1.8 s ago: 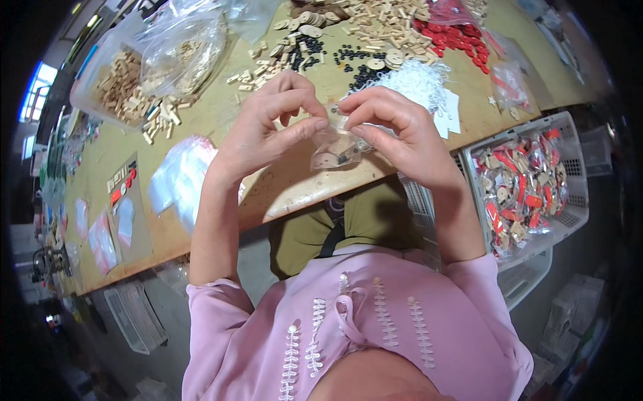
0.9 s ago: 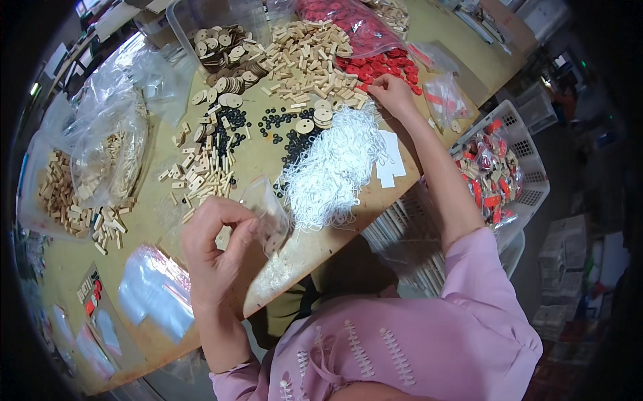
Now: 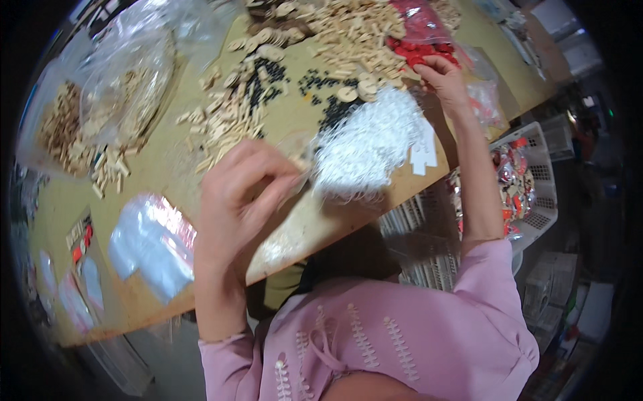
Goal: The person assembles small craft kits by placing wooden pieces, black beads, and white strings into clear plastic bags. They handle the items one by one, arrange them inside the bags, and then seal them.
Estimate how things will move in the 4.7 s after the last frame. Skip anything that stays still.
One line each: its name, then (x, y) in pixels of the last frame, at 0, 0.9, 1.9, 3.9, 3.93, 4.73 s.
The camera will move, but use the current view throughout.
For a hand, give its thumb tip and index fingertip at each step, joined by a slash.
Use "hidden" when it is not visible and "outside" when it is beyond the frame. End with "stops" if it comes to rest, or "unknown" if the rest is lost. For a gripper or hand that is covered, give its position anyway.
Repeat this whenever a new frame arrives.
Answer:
clear zip bag with kit parts: (299, 172) (306, 180) (303, 178) (302, 208) (302, 208) (297, 199)
red plastic discs: (422, 66) (301, 174) (303, 177) (311, 191) (311, 191) hidden
small red flag with yellow stars: (419, 158) (419, 158) (416, 153) (340, 143) (340, 145) (311, 134)
left hand: (292, 178)/(289, 172) (277, 164)/(268, 164) (295, 167)/(285, 165) (307, 200)/(304, 192) (308, 201)/(305, 192) (299, 190)/(296, 181)
right hand: (415, 66)/(416, 62) (393, 185)/(393, 181) (417, 166)/(421, 150) (368, 125)/(352, 125) (368, 126)/(352, 125) (307, 142)/(306, 133)

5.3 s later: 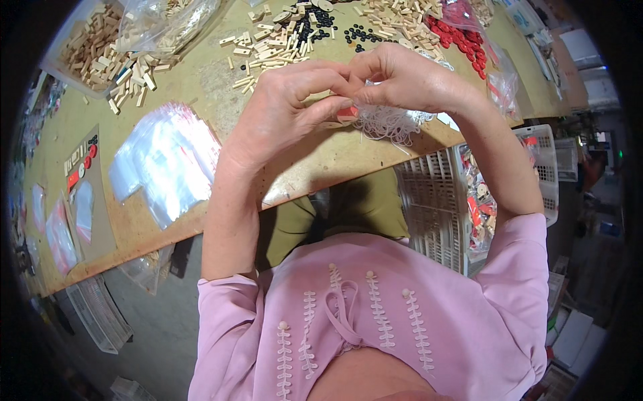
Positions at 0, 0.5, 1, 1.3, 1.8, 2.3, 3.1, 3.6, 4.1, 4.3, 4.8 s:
clear zip bag with kit parts: (342, 114) (336, 117) (364, 148) (400, 212) (401, 200) (372, 200) (330, 145) (322, 157) (324, 149) (331, 132) (319, 154)
small red flag with yellow stars: (348, 108) (345, 103) (374, 150) (404, 210) (406, 201) (381, 202) (334, 142) (327, 155) (322, 154) (325, 147) (314, 157)
white string bundle: hidden hidden hidden (369, 107) (345, 97) (300, 110) (352, 99) (322, 145) (328, 142) (323, 137) (333, 152)
small white string loop: hidden hidden hidden hidden (356, 90) (318, 104) (295, 84) stops
left hand: (349, 99)/(348, 90) (336, 85)/(332, 76) (359, 111)/(363, 101) (369, 107)/(369, 103) (334, 94)/(336, 92) (290, 118)/(289, 109) (311, 108)/(319, 88) (329, 181)/(316, 158) (318, 171)/(312, 137) (315, 157)/(310, 133) (296, 133)/(299, 139)
right hand: (356, 94)/(353, 93) (361, 81)/(350, 64) (399, 161)/(396, 152) (419, 214)/(418, 207) (417, 207)/(420, 203) (397, 209)/(398, 203) (351, 153)/(346, 149) (339, 177)/(339, 166) (338, 164)/(335, 157) (342, 148)/(338, 142) (348, 132)/(341, 122)

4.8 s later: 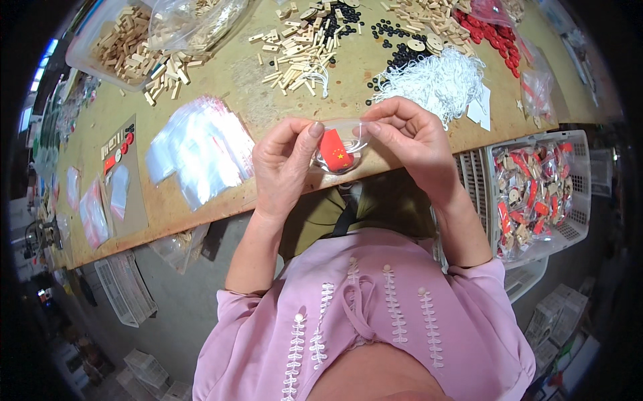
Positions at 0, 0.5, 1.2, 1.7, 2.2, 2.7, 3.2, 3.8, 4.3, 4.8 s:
clear zip bag with kit parts: (340, 147) (342, 153) (342, 152) (355, 169) (408, 184) hidden hidden hidden hidden hidden
small red flag with yellow stars: (335, 150) (338, 156) (336, 156) (353, 178) (403, 190) hidden hidden hidden hidden hidden
second clear zip bag: hidden hidden hidden hidden hidden (220, 155) (242, 173) (313, 162) (303, 147) (297, 181)
left hand: (317, 127)/(321, 132) (320, 134)/(326, 138) (309, 136)/(321, 143) (337, 146)/(331, 144) (374, 187)/(375, 185) (211, 164)/(202, 170) (233, 174)/(229, 174) (309, 169)/(298, 152) (302, 160)/(302, 149) (287, 199)/(281, 194)
right hand: (369, 127)/(362, 117) (362, 139)/(351, 133) (370, 136)/(361, 124) (355, 142)/(355, 138) (435, 171)/(431, 166) (544, 159)/(547, 146) (297, 170)/(293, 170) (312, 159)/(317, 169) (320, 158)/(329, 174) (319, 177)/(309, 172)

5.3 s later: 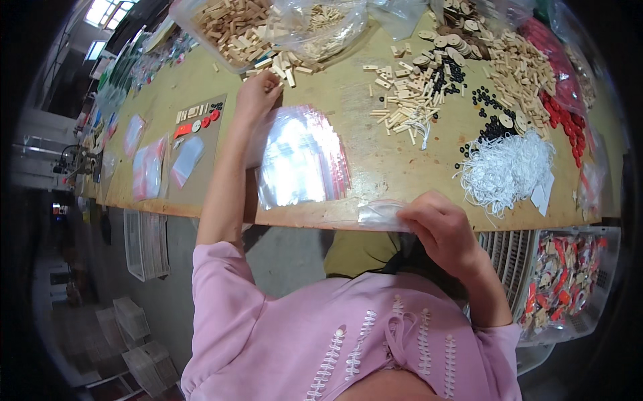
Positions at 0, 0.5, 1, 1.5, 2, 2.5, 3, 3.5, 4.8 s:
second clear zip bag: (382, 214) (389, 191) (403, 201) (417, 196) (408, 204) (414, 200) (417, 200) (421, 195) (437, 208)
long wooden blocks: (275, 76) (399, 193) (441, 224) (459, 214) (454, 218) (448, 222) (455, 223) (452, 223) (470, 235)
short wooden block: hidden hidden (366, 77) (363, 69) (436, 186) (420, 201) (425, 200) (425, 196) hidden
thin wooden dowels: hidden hidden hidden hidden (404, 125) (378, 115) (381, 122) (405, 134) (455, 223)
left hand: (281, 87)/(273, 83) (363, 189)/(374, 177) (368, 85)/(379, 73) (358, 69)/(358, 62) (413, 189)/(430, 176) (372, 112)/(368, 107) (375, 119)/(366, 116) (397, 137)/(392, 134) (459, 129)/(460, 107)
right hand: (410, 221)/(406, 217) (410, 204)/(400, 192) (430, 222)/(424, 213) (446, 211)/(443, 204) (432, 211)/(425, 202) (436, 218)/(434, 213) (442, 216)/(439, 211) (447, 210)/(443, 206) (465, 205)/(466, 202)

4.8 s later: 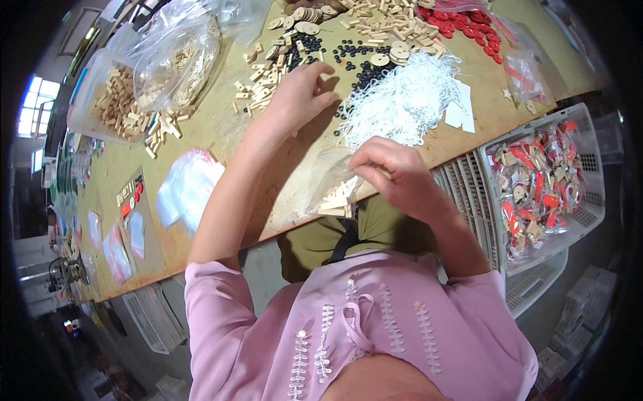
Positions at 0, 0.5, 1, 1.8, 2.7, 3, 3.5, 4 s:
second clear zip bag: (334, 184) (341, 185) (341, 190) (331, 202) (333, 203) (333, 189) (313, 164) (315, 161)
long wooden blocks: (333, 209) (341, 204) (339, 212) (335, 223) (335, 223) (334, 208) (316, 183) (320, 181)
thin wooden dowels: (340, 195) (353, 189) (348, 200) (333, 210) (334, 211) (331, 201) (307, 177) (314, 172)
handful of black beads: (360, 84) (370, 84) (332, 88) (332, 100) (327, 106) (304, 95) (286, 117) (313, 176)
left hand: (337, 95)/(331, 74) (369, 88)/(368, 77) (314, 71)/(344, 76) (320, 91)/(345, 85) (324, 90)/(339, 87) (282, 75)/(312, 72) (249, 71)/(302, 83) (240, 66)/(292, 74)
right hand: (360, 169)/(359, 165) (365, 174)/(363, 169) (363, 177)/(359, 175) (353, 185)/(348, 182) (355, 188)/(349, 185) (358, 177)/(352, 173) (324, 148)/(321, 142) (330, 147)/(329, 142)

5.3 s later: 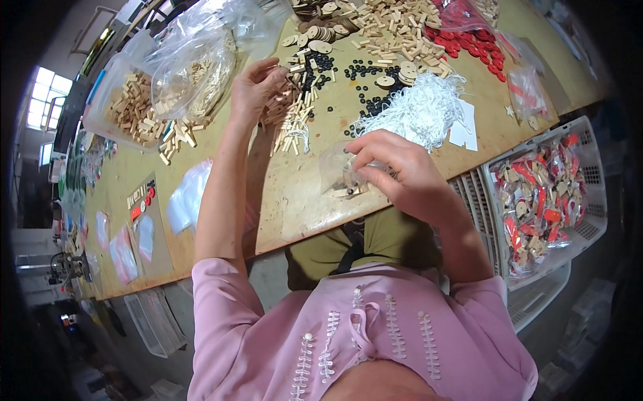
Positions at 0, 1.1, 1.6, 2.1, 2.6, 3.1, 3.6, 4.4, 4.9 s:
second clear zip bag: (343, 170) (355, 168) (363, 162) (376, 154) stops
round wooden disc with holes: (280, 70) (360, 169) (367, 164) (376, 161) (363, 161) (365, 162) (367, 163) hidden hidden
bunch of small wooden blocks: hidden (382, 60) (386, 56) (388, 115) (374, 151) (375, 154) (377, 156) (365, 162) (369, 167)
second bunch of small wooden blocks: hidden hidden hidden hidden (366, 51) (374, 53) (376, 49) (374, 149) (376, 164)
small wooden piece: hidden hidden hidden hidden hidden hidden hidden (375, 73) (387, 135)
left hand: (284, 70)/(279, 61) (371, 64)/(372, 57) (383, 63)/(377, 54) (378, 131)/(392, 110) (367, 56)/(368, 47) (374, 58)/(374, 52) (378, 58)/(378, 49) (373, 74)/(373, 67) (374, 128)/(380, 116)
right hand: (364, 172)/(361, 167) (375, 180)/(376, 175) (381, 176)/(383, 169) (396, 160)/(395, 151) (390, 168)/(389, 162) unknown

